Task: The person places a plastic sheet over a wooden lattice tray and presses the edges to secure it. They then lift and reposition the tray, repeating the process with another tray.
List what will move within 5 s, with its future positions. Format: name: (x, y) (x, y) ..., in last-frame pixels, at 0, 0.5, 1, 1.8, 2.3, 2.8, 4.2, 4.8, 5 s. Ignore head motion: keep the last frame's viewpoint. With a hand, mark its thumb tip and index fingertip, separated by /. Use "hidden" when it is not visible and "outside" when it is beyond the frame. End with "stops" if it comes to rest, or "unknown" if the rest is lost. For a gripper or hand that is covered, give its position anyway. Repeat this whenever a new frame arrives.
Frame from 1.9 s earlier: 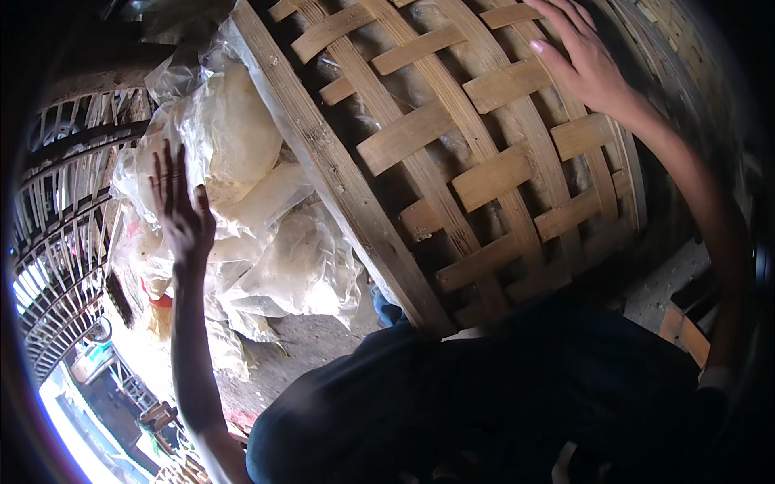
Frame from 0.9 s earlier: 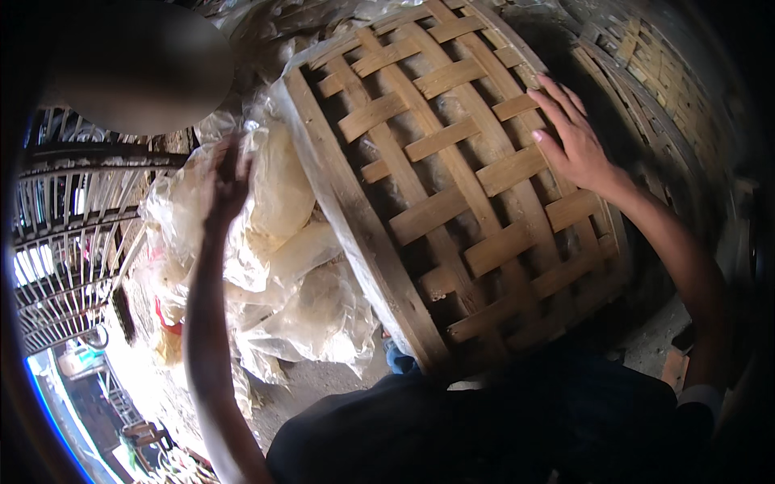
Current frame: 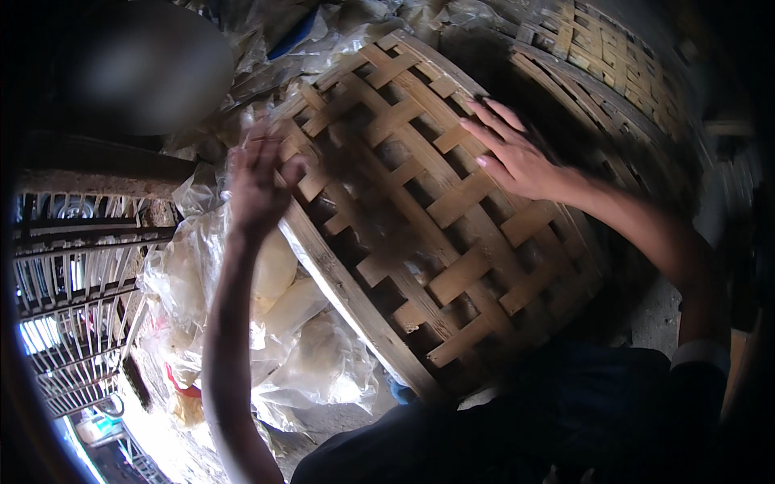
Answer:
brown woven bamboo lattice tray: (418, 212) (418, 212) (418, 212) (426, 198) (422, 201) (417, 216) stops
left hand: (294, 161)/(278, 124) (389, 171)/(379, 122) (396, 173)/(385, 124) (413, 161)/(376, 109) (367, 133)/(347, 102) (386, 158)/(365, 119) (381, 234)/(364, 181) stops
right hand: (480, 157)/(464, 121) (439, 193)/(424, 133) (499, 99)/(498, 65) (514, 127)/(514, 103) (513, 122)/(513, 96) (514, 141)/(516, 118) (509, 193)/(502, 142) (466, 164)/(455, 108) (506, 92)/(511, 67)

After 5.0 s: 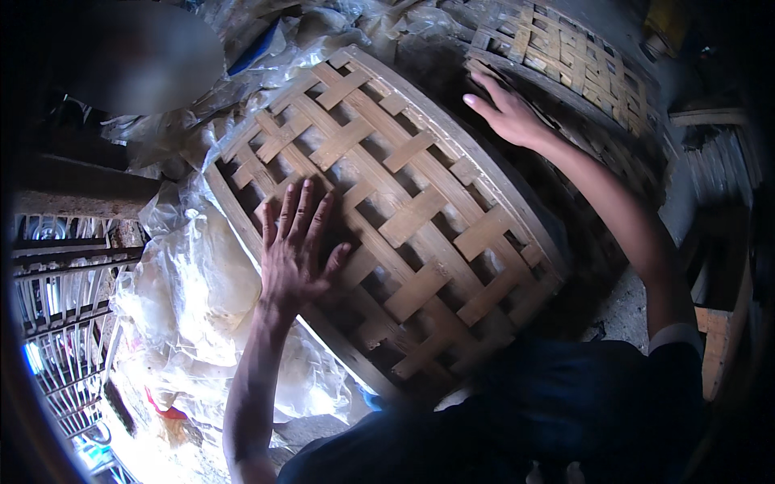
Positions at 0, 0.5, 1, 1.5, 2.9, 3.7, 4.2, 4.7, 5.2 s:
translucent plastic sheet: (194, 278) (194, 278) (194, 278) (194, 278) (175, 219) (267, 151) (262, 154) (329, 132) (320, 142)
whitish crinkled plastic sheet: hidden hidden hidden hidden hidden (196, 280) (215, 327) (203, 345) (173, 341)
left hand: (345, 244)/(327, 192) (266, 221)/(235, 214) (257, 222)/(232, 209) (244, 357)/(223, 323) (103, 309)/(81, 300) (167, 283)/(146, 270) (112, 367)/(95, 364) (151, 434)/(151, 445) (192, 259)/(194, 258)
right hand: (467, 100)/(474, 74) (460, 157)/(462, 112) (474, 151)/(469, 111) (467, 148)/(466, 110) (152, 149)/(147, 141) (175, 29)/(185, 33) (330, 20)/(322, 43) (456, 51)/(441, 70) (446, 88)/(442, 102)

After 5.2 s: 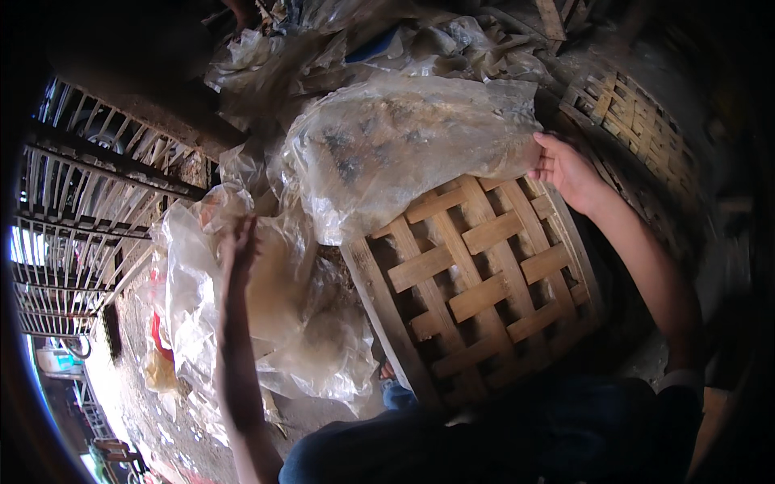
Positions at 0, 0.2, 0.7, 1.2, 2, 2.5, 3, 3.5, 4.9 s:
translucent plastic sheet: (406, 151) (414, 162) (427, 206) (439, 232) (431, 242) (435, 245) (450, 242) (458, 254) (431, 248)
left hand: (253, 220)/(253, 220) (294, 213)/(307, 234) (266, 180)/(251, 171) (286, 148)/(267, 140) (317, 221)/(275, 196) (331, 239)/(284, 224) (390, 319)/(343, 283) (395, 340)/(341, 293) (295, 188)/(281, 177)
right hand: (537, 131)/(530, 143) (562, 153)/(548, 161) (592, 246)/(567, 257) (564, 392)/(554, 375) (452, 125)/(459, 129) (475, 112)/(482, 121) (492, 111)/(496, 120) (533, 164)/(533, 154) (432, 90)/(442, 77)

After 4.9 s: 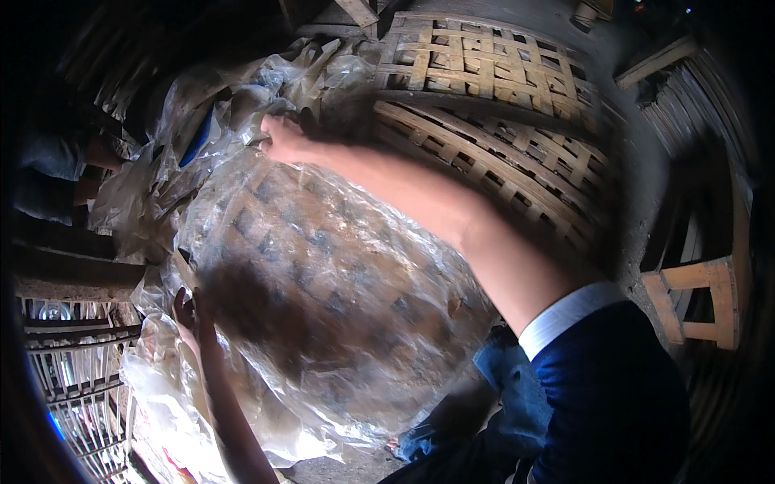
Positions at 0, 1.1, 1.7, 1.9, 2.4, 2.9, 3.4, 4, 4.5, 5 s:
yellowish woven bamboo lattice tray: (490, 70) (490, 70) outside (444, 11) (264, 72) (211, 266) (253, 356) (292, 343) (307, 337) (305, 336)
left hand: (193, 293)/(182, 287) (194, 329)/(175, 320) (179, 328)/(160, 317) (166, 326)/(148, 316) (110, 308)/(103, 285) (131, 402)/(79, 386) (244, 435)/(207, 419) (265, 408)/(254, 403) (235, 431)/(226, 432) (267, 418)/(252, 410)
right hand: (260, 147)/(265, 130) (481, 39)/(468, 17) unknown

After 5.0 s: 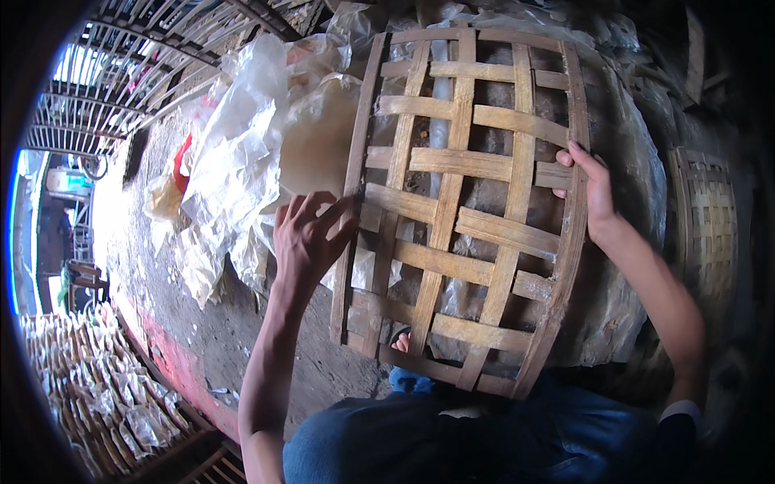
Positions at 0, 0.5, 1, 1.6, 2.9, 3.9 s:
left hand: (351, 220)/(350, 198) (350, 218)/(351, 214) (314, 181)/(295, 151) (345, 194)/(351, 180) (332, 207)/(338, 209) (348, 217)/(346, 210)
right hand: (572, 139)/(565, 146) (565, 141)/(558, 149) (569, 141)/(560, 148) (563, 138)/(554, 154) (535, 277)/(545, 276) (518, 257)/(526, 240)

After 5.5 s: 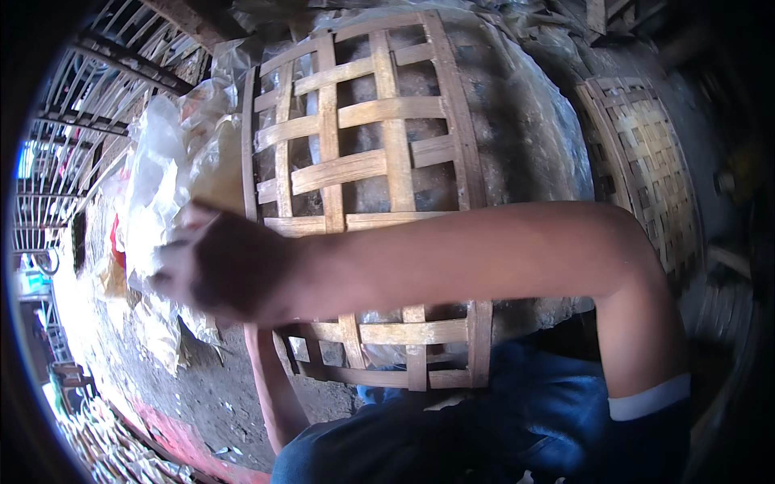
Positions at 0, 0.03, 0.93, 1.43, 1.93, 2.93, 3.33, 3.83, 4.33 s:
yellowish woven bamboo lattice tray: (363, 200) (364, 192) (359, 195) (362, 199) (364, 198) hidden (429, 66) (449, 173) (450, 181)
left hand: (271, 254)/(266, 246) (271, 253)/(266, 246) (250, 142)/(256, 123) (247, 142)/(249, 135) (208, 238)/(191, 221) (70, 91)/(87, 69) (145, 52)/(185, 41) (317, 130)/(314, 138) (318, 134)/(311, 127)
right hand: (182, 273)/(175, 265) (203, 267)/(197, 263) (396, 115)/(389, 97) (394, 110)/(387, 95) (505, 187)/(472, 182) unknown

